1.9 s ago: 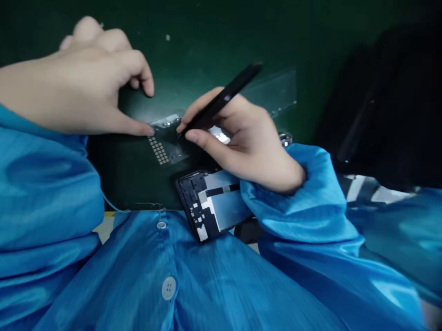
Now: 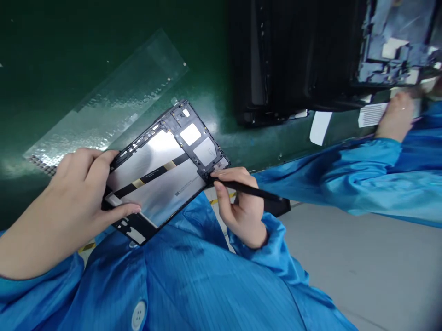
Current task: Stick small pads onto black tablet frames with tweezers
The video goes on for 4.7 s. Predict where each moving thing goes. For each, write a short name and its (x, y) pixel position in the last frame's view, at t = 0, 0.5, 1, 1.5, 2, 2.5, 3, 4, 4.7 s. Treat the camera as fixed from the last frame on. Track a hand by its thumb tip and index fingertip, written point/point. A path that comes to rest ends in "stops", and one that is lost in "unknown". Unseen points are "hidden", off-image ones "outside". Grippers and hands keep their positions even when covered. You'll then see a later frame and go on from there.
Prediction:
black tweezers: (247, 189) (192, 244) hidden hidden hidden hidden (9, 145) (97, 184) (9, 151)
black tablet frame: (164, 172) (166, 185) outside hidden hidden hidden hidden hidden hidden
black tablet frame: hidden hidden hidden outside hidden (146, 185) (149, 180) stops
left hand: (138, 217)/(118, 152) (141, 184)/(128, 150) outside (59, 158)/(64, 155) outside (96, 174)/(105, 152) (61, 171)/(48, 136) (22, 163)/(36, 129) (59, 163)/(39, 133)
right hand: (218, 182)/(220, 177) (173, 237)/(184, 213) unknown

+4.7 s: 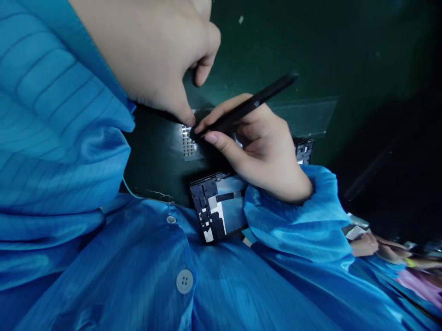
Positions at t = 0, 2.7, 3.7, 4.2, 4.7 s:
black tweezers: (245, 108) (361, 171) (251, 119) (361, 167) (335, 133)
right hand: (198, 135)/(204, 122) (302, 161)/(309, 155) (218, 143)/(218, 139) (314, 154)/(319, 151) (250, 156)/(254, 146)

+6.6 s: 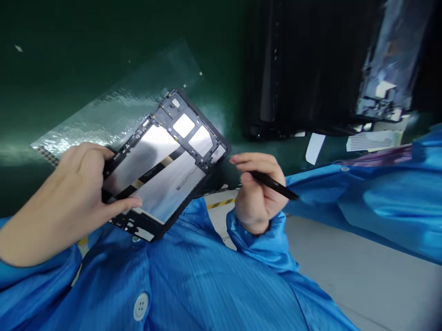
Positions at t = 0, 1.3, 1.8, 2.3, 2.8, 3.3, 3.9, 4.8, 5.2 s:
black tweezers: (268, 182) hidden (221, 182) outside outside outside (122, 164) (22, 116) (109, 139)
black tablet frame: hidden outside (135, 85) (153, 177) stops
left hand: (141, 207)/(111, 169) outside (75, 56)/(102, 73) (19, 136)/(18, 126) (46, 149)/(46, 132) (57, 153)/(52, 133) (33, 148)/(38, 130) (37, 156)/(46, 125) (28, 141)/(42, 126)
right hand: (241, 170)/(236, 172) outside unknown

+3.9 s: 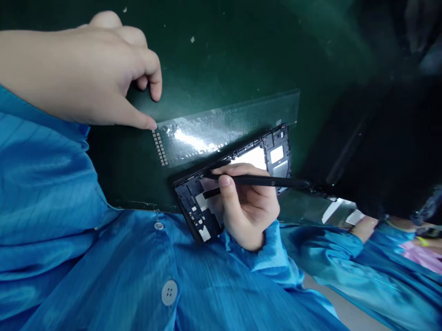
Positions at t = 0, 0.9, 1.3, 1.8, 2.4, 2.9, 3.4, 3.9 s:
black tweezers: (257, 180) (191, 95) (281, 160) (270, 179) (195, 94) (230, 84) (317, 152) (226, 108)
left hand: (162, 123)/(150, 99) (154, 129)/(155, 96) (173, 118)/(150, 95) (150, 123)/(144, 92) (151, 130)/(153, 95) (178, 126)/(151, 91) unknown
right hand: (218, 179)/(226, 172) (152, 129)/(159, 123) (244, 159)/(249, 154) (229, 177)/(235, 170) (158, 127)/(160, 119) (184, 117)/(191, 115) (275, 145)/(279, 142) (179, 144)/(181, 136)

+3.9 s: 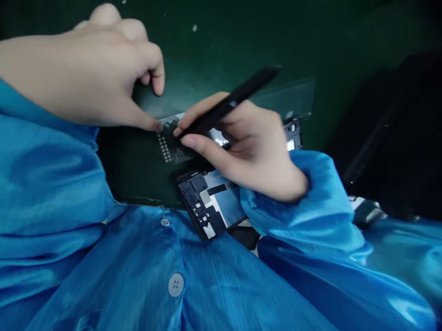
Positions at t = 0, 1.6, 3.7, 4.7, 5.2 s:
black tweezers: (228, 103) (298, 110) (298, 220) (335, 185) hidden
black tablet frame: (235, 184) (235, 184) (217, 168) outside outside
right hand: (181, 142)/(183, 134) (240, 129)/(242, 121) (294, 219)/(289, 218) outside unknown

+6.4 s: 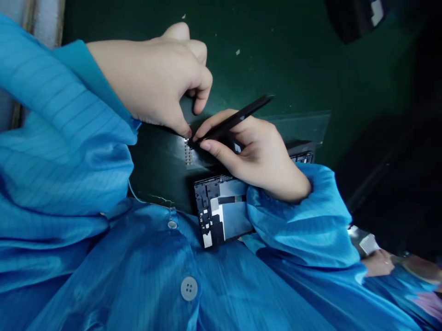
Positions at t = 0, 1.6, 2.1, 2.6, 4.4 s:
black tweezers: (231, 121) (240, 128) (331, 184) (308, 203) (400, 166)
left hand: (203, 108)/(175, 95) (239, 140)/(192, 109) (227, 136)/(189, 104) (206, 134)/(183, 101) (216, 139)/(185, 103)
right hand: (196, 143)/(192, 140) (203, 148)/(201, 140) (272, 173)/(278, 168) (249, 182)/(260, 175) (285, 159)/(292, 151)

